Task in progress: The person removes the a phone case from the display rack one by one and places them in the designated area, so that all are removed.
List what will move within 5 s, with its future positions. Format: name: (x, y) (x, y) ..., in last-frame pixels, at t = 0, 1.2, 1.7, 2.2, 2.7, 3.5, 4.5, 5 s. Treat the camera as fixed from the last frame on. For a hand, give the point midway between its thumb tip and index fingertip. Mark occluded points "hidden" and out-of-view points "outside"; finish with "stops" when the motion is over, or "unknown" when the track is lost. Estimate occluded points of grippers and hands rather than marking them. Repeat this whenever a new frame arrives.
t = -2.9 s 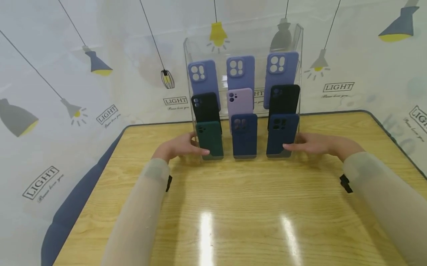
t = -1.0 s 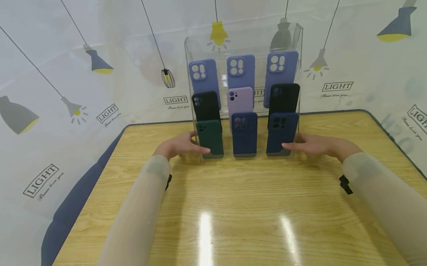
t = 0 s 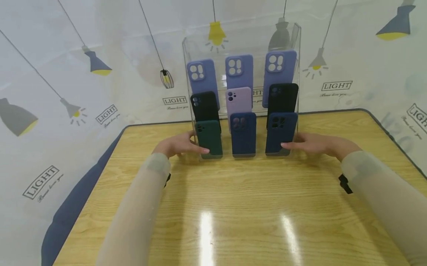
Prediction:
navy blue phone case: (281, 134) (281, 134) (281, 134) (280, 137) (281, 138) (252, 132) (201, 188) (200, 188)
right hand: (285, 140) (296, 125) (287, 123) (286, 127) (288, 129) (260, 123) (210, 168) (211, 170)

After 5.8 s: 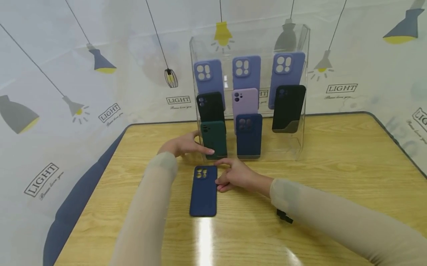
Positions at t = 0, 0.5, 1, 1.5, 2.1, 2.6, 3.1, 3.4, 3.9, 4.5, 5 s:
navy blue phone case: (249, 136) (249, 136) (249, 136) (249, 136) (249, 136) (249, 136) (249, 136) (249, 136) (249, 139) (251, 160) (238, 190)
right hand: (216, 172) (226, 149) (250, 111) (255, 120) (256, 125) (256, 127) (255, 126) (255, 126) (257, 128) (262, 141) (244, 166)

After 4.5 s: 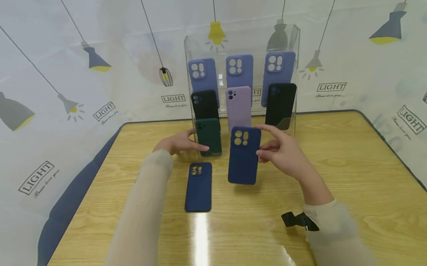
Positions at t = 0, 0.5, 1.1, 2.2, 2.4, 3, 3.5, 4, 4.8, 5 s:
navy blue phone case: (244, 155) (232, 186) (226, 187) stops
right hand: (255, 138) (238, 163) (235, 168) (236, 165) (234, 152) (216, 128) stops

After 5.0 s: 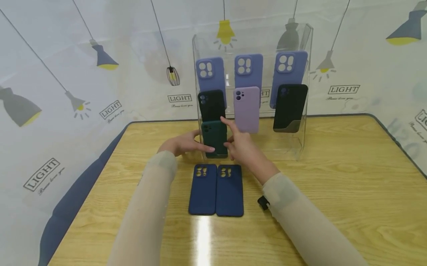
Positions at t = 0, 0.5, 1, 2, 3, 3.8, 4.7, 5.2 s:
dark green phone case: (215, 139) (216, 136) (233, 130) (257, 181) (257, 189) (256, 192) stops
right hand: (222, 131) (224, 128) (244, 121) (264, 164) (261, 173) (261, 176) (279, 114) (295, 90)

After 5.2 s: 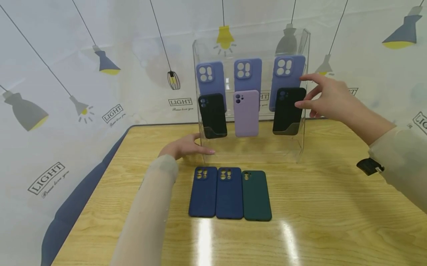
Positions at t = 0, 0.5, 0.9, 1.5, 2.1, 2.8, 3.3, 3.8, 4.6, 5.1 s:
black phone case: (289, 111) (289, 111) (284, 112) (279, 113) (279, 98) (282, 122) (282, 151) (285, 182) (284, 195) (283, 195)
right hand: (293, 93) (294, 98) (287, 100) (283, 101) (287, 88) (289, 109) (289, 136) (288, 163) (285, 177) (286, 176)

